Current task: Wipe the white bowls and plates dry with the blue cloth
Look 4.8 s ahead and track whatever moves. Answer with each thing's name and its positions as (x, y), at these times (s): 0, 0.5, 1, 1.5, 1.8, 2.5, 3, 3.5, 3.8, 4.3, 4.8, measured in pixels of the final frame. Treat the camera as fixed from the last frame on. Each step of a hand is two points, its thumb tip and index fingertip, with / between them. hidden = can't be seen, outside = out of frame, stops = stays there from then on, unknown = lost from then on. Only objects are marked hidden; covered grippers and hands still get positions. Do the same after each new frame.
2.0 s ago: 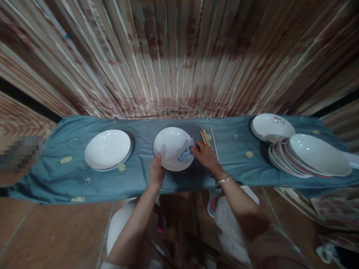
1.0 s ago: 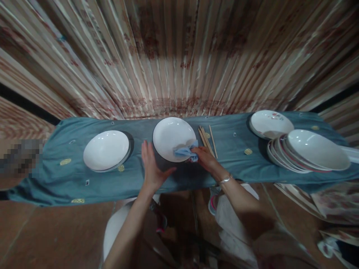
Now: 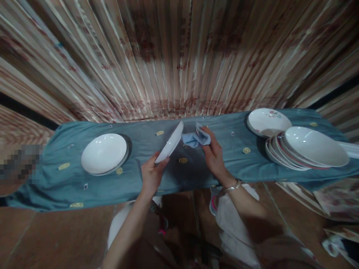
white bowl with dark rim: (175, 145) (178, 145) (179, 147) (176, 145) (177, 147) (177, 149) (174, 148) (177, 146) (171, 140) (181, 143) (171, 138)
blue cloth: (195, 137) (175, 146) (190, 140) (194, 142) (189, 139) (188, 140) (190, 144) (187, 136) (180, 142) (182, 135) (182, 140)
right hand: (202, 142)/(200, 129) (176, 161)/(169, 143) (194, 141)/(191, 126) (193, 137)/(191, 131) (191, 137)/(188, 127) (190, 136)/(185, 127) (188, 140)/(185, 136) (188, 143)/(186, 132) (180, 156)/(177, 140) (185, 143)/(182, 127) (183, 148)/(183, 133)

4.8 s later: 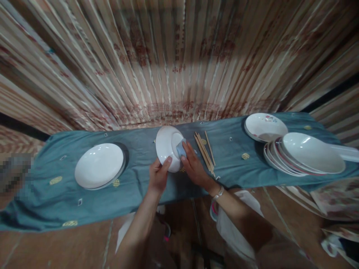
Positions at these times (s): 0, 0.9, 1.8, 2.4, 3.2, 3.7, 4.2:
white bowl with dark rim: (171, 149) (181, 152) (184, 152) (177, 149) (172, 155) (166, 150) (166, 151)
blue cloth: (182, 149) (184, 143) (185, 138) (190, 150) (189, 144) (183, 155) (172, 162)
left hand: (173, 158)/(173, 155) (181, 163)/(183, 163) (187, 167)/(186, 170) (180, 163)/(181, 163) (169, 159)/(170, 156) (166, 154)/(166, 148) (165, 154)/(168, 150)
right hand: (183, 158)/(182, 142) (186, 148)/(182, 132) (189, 141)/(183, 129) (191, 142)/(181, 142) (189, 143)/(185, 140) (184, 161)/(184, 147) (176, 171)/(172, 153)

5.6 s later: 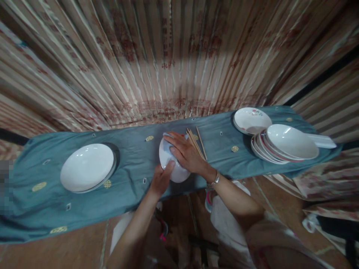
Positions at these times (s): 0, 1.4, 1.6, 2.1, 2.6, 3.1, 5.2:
white bowl with dark rim: (175, 158) (172, 142) (177, 145) (183, 142) (227, 115) (241, 116) (253, 121)
blue cloth: (168, 146) hidden (192, 162) (198, 162) (223, 134) (233, 130) (178, 154)
left hand: (174, 161)/(178, 160) (178, 161)/(178, 149) (179, 164)/(183, 150) (183, 160)/(177, 143) (186, 160)/(179, 143) (188, 165)/(192, 154) (165, 162)/(165, 149)

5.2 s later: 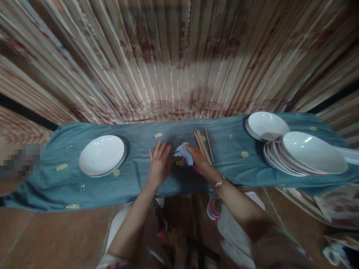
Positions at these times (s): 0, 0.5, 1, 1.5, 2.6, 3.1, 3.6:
blue cloth: (184, 152) (176, 157) (175, 157) (174, 159) (192, 153) (204, 134) (182, 147)
white bowl with dark rim: (102, 155) (101, 155) (102, 157) (105, 158) (169, 140) (173, 137) (184, 141)
left hand: (170, 159)/(171, 146) (125, 162)/(122, 153) (121, 163)/(124, 158) (122, 164)/(125, 158) (172, 159)/(157, 142) (167, 146)/(169, 145) (169, 144)/(178, 145)
right hand: (184, 144)/(183, 150) (174, 150)/(174, 155) (175, 150)/(174, 155) (173, 151)/(172, 157) (186, 143)/(187, 148) (202, 131)/(199, 135) (191, 151)/(184, 143)

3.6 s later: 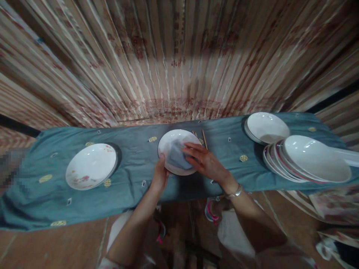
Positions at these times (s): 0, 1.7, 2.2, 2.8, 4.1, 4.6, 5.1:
blue cloth: (178, 155) (175, 164) (166, 157) (185, 144) (184, 148) (171, 160) (166, 148)
white bowl with dark rim: (179, 152) (171, 152) (185, 159) (186, 165) (176, 157) (181, 160) (185, 164)
left hand: (164, 152)/(173, 151) (154, 152)/(164, 152) (162, 155)/(170, 152) (170, 158)/(179, 167) (163, 156)/(172, 161) unknown
right hand: (188, 159)/(180, 150) (179, 170)/(172, 168) (173, 171)/(161, 167) (186, 150)/(184, 142) (185, 154)/(180, 145) (176, 170)/(168, 162) (172, 164)/(161, 153)

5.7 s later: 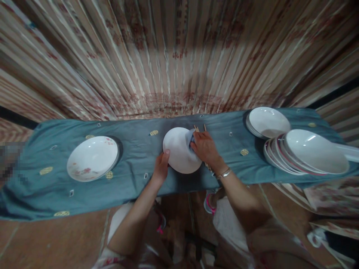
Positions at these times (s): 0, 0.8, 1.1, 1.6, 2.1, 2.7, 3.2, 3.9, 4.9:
blue cloth: (191, 139) (192, 147) (191, 144) (187, 149) (183, 155) (198, 146) (193, 144) (181, 140) (190, 137)
white bowl with dark rim: (183, 150) (174, 144) (173, 147) (167, 140) (165, 139) (176, 142) (178, 142) (182, 145) (181, 148)
left hand: (171, 149)/(175, 157) (164, 151)/(168, 147) (162, 150)/(167, 149) (165, 151)/(165, 146) (165, 151)/(165, 146) (175, 162)/(180, 155) (178, 159)/(183, 158) (181, 159)/(180, 157) (179, 158)/(179, 154)
right hand: (191, 142)/(192, 137) (192, 142)/(191, 139) (190, 141)/(190, 140) (184, 144)/(186, 146) (179, 148)/(180, 149) (195, 141)/(197, 143) unknown

